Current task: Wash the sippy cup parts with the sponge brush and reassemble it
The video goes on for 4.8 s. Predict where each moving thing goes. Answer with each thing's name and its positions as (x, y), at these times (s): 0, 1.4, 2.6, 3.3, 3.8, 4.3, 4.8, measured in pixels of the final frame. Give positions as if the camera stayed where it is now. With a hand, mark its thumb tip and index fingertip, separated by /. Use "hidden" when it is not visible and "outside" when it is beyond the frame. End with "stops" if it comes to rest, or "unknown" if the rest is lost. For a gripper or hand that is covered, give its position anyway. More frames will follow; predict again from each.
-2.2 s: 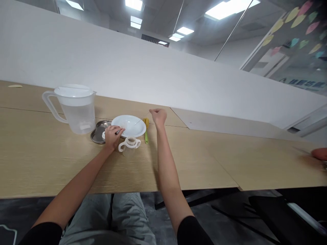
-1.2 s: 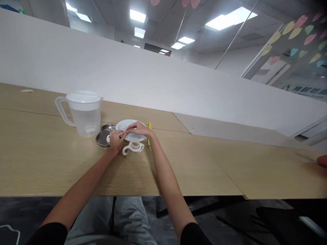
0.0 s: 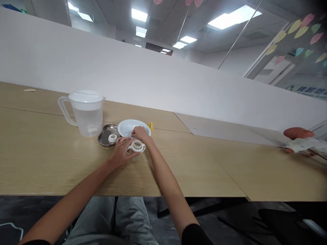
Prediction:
white screw collar with spout: (112, 138) (112, 138) (114, 135) (119, 128) (130, 136) (132, 136) (134, 139)
thin weighted straw: (131, 133) (139, 134) (136, 147) (137, 153) (137, 153) (137, 153) hidden
left hand: (139, 153)/(137, 141) (138, 151)/(135, 141) (118, 134)/(119, 130) (114, 132)/(115, 128) (124, 138)/(125, 136) (126, 140)/(127, 138) (128, 141)/(128, 140)
right hand: (133, 136)/(132, 136) (135, 125)/(135, 127) (137, 136)/(135, 136) (127, 134)/(125, 123) (127, 141)/(123, 138) (132, 144)/(127, 135) (133, 147)/(131, 137)

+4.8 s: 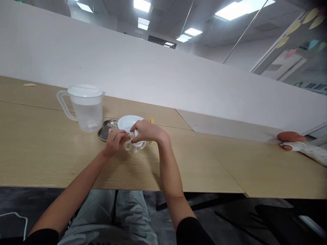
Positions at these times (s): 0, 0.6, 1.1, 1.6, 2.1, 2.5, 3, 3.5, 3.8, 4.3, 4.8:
white screw collar with spout: (133, 134) (144, 118) (139, 138) (137, 138) (138, 138) (135, 135) (137, 140) stops
clear dome cap: (113, 125) (113, 125) (113, 125) (113, 125) (113, 125) (113, 125) (113, 125) (112, 128) (102, 113) (138, 131) (138, 135)
left hand: (127, 137)/(127, 135) (137, 145)/(133, 129) (139, 147)/(135, 135) (140, 147)/(134, 135) (140, 147)/(136, 133) (141, 147)/(135, 132) (140, 146)/(135, 136) (139, 147)/(136, 139) (140, 146)/(136, 136) (139, 145)/(133, 129) (136, 145)/(134, 133)
right hand: (133, 142)/(131, 133) (139, 121)/(138, 117) (138, 136)/(137, 134) (135, 132)/(136, 133) (139, 132)/(135, 128) (135, 142)/(130, 130) (127, 134)/(132, 125) (115, 129)/(113, 125) (103, 120)/(102, 113) (138, 132)/(137, 123) (137, 137)/(137, 126)

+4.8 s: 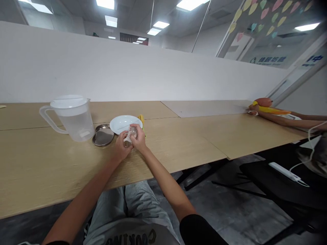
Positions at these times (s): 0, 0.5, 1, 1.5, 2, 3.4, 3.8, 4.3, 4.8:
clear dome cap: (132, 133) (132, 134) (132, 133) (132, 132) (132, 132) (132, 130) (146, 125) (139, 124) (134, 127)
left hand: (133, 143)/(128, 133) (133, 142)/(127, 133) (133, 142)/(128, 133) (134, 142)/(129, 134) (134, 141)/(129, 134) (133, 141)/(129, 134) (134, 142)/(123, 127) stops
right hand: (132, 135)/(129, 126) (130, 134)/(130, 124) (130, 134)/(131, 125) (135, 133)/(132, 125) (131, 134)/(131, 126) (131, 132)/(131, 125) (143, 128)/(147, 118) (142, 126)/(141, 118) (139, 128)/(137, 125)

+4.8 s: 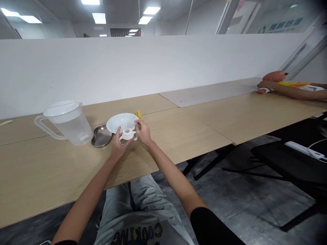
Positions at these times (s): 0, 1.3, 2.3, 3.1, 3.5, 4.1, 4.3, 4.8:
clear dome cap: (131, 125) (121, 126) hidden hidden hidden hidden hidden hidden
right hand: (136, 125)/(133, 123) (136, 123)/(131, 121) (125, 136)/(125, 129) (124, 135)/(128, 129) (134, 125)/(133, 126) (129, 127)/(129, 129) (129, 127)/(129, 129) (148, 118)/(145, 120)

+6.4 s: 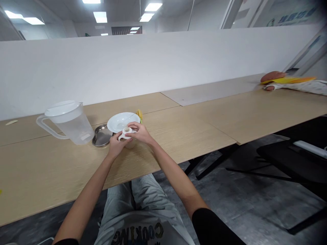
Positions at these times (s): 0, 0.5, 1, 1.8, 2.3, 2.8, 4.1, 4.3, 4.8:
white screw collar with spout: (128, 131) (128, 133) (129, 133) (129, 133) (135, 126) (140, 121) (149, 117) (149, 117) (146, 118)
thin weighted straw: hidden hidden hidden hidden hidden (133, 128) (138, 124) (139, 121) (136, 117)
right hand: (125, 136)/(127, 127) (129, 135)/(126, 125) (124, 139)/(126, 122) (127, 133)/(126, 123) (128, 130)/(131, 118) (135, 122)/(137, 113) (143, 116)/(147, 114) (143, 116)/(147, 114) (141, 117)/(144, 114)

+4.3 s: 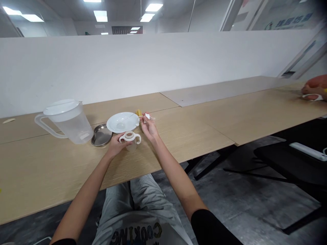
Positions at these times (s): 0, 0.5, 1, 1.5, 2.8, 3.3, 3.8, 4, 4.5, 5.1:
white screw collar with spout: (149, 117) (146, 118) (143, 120) (141, 120) (138, 122) (137, 123) (138, 122) (138, 121) (132, 114) (133, 118)
thin weighted straw: (139, 120) (136, 116) (134, 119) (133, 121) (130, 124) (129, 125) (130, 125) (129, 125) (128, 121) (126, 123)
right hand: (143, 116)/(146, 114) (141, 117)/(144, 114) (138, 119)/(141, 116) (136, 120)/(141, 117) (133, 122)/(137, 118) (130, 125)/(134, 120) (131, 124)/(134, 119) (132, 124)/(134, 116) (127, 117)/(128, 108) (126, 120)/(130, 116)

